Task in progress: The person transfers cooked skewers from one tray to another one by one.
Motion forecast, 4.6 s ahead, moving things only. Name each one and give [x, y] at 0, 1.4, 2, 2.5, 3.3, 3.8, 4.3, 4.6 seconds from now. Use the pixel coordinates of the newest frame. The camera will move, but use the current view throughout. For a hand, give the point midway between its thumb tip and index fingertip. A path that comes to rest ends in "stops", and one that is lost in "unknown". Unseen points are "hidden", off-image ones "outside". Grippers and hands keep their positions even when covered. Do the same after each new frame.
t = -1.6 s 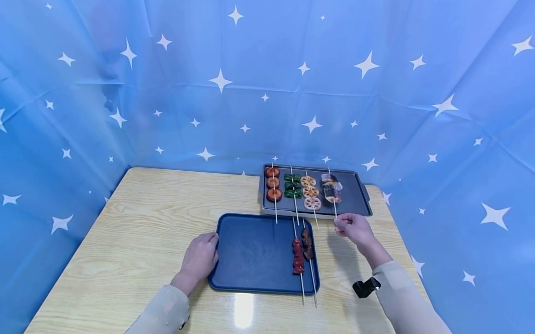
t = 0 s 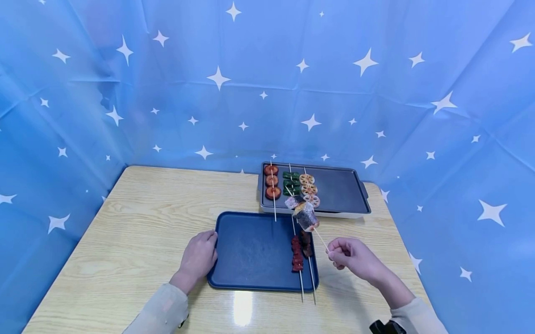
fish chunk skewer: [303, 213] [293, 246] [292, 243] [289, 241] [282, 242] stops
right hand: [336, 256] [330, 285] [315, 284] [304, 283] [290, 284] stops

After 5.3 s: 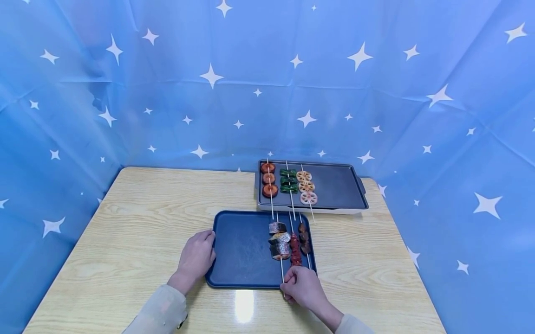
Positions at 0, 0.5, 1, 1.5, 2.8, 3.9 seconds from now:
right hand: [289, 288] [294, 278] [313, 249] [330, 220] [320, 218] [320, 219]

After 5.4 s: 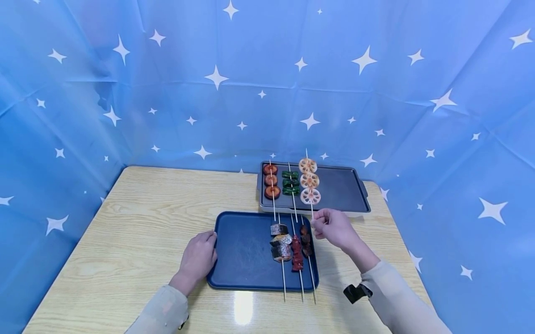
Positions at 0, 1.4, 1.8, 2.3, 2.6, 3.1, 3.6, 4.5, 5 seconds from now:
lotus root skewer: [309, 181] [258, 230] [259, 238] [265, 244] [268, 245] [267, 244] [265, 242] stops
right hand: [320, 222] [287, 274] [286, 283] [286, 291] [285, 292] [277, 288] [272, 286] [269, 288] [269, 289]

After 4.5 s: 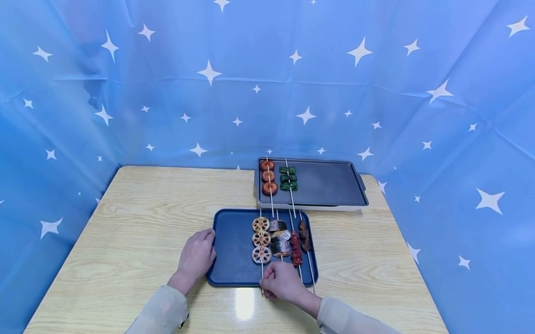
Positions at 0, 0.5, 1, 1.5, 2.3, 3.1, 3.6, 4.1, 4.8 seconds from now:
right hand: [268, 284] [268, 286] [277, 272] [294, 249] [310, 211] [302, 215] [300, 215] stops

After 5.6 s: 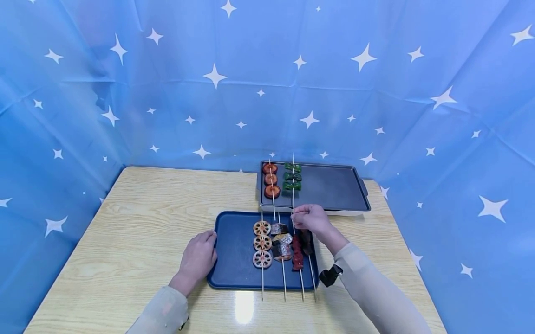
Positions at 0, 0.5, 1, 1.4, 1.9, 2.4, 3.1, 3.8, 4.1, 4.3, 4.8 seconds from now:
green pepper skewer: [293, 177] [294, 173] [288, 174] [278, 180] [261, 198] [249, 222] [248, 235] [244, 236] stops
right hand: [299, 216] [300, 215] [295, 220] [289, 230] [276, 250] [267, 274] [263, 283] [253, 283] stops

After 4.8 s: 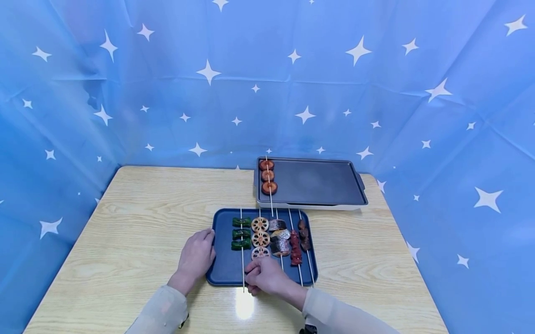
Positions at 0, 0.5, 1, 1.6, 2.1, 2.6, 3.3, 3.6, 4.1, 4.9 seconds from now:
right hand: [252, 279] [267, 258] [286, 224] [282, 214] [279, 209] [276, 209] [276, 210] [276, 211] [276, 214] [275, 229]

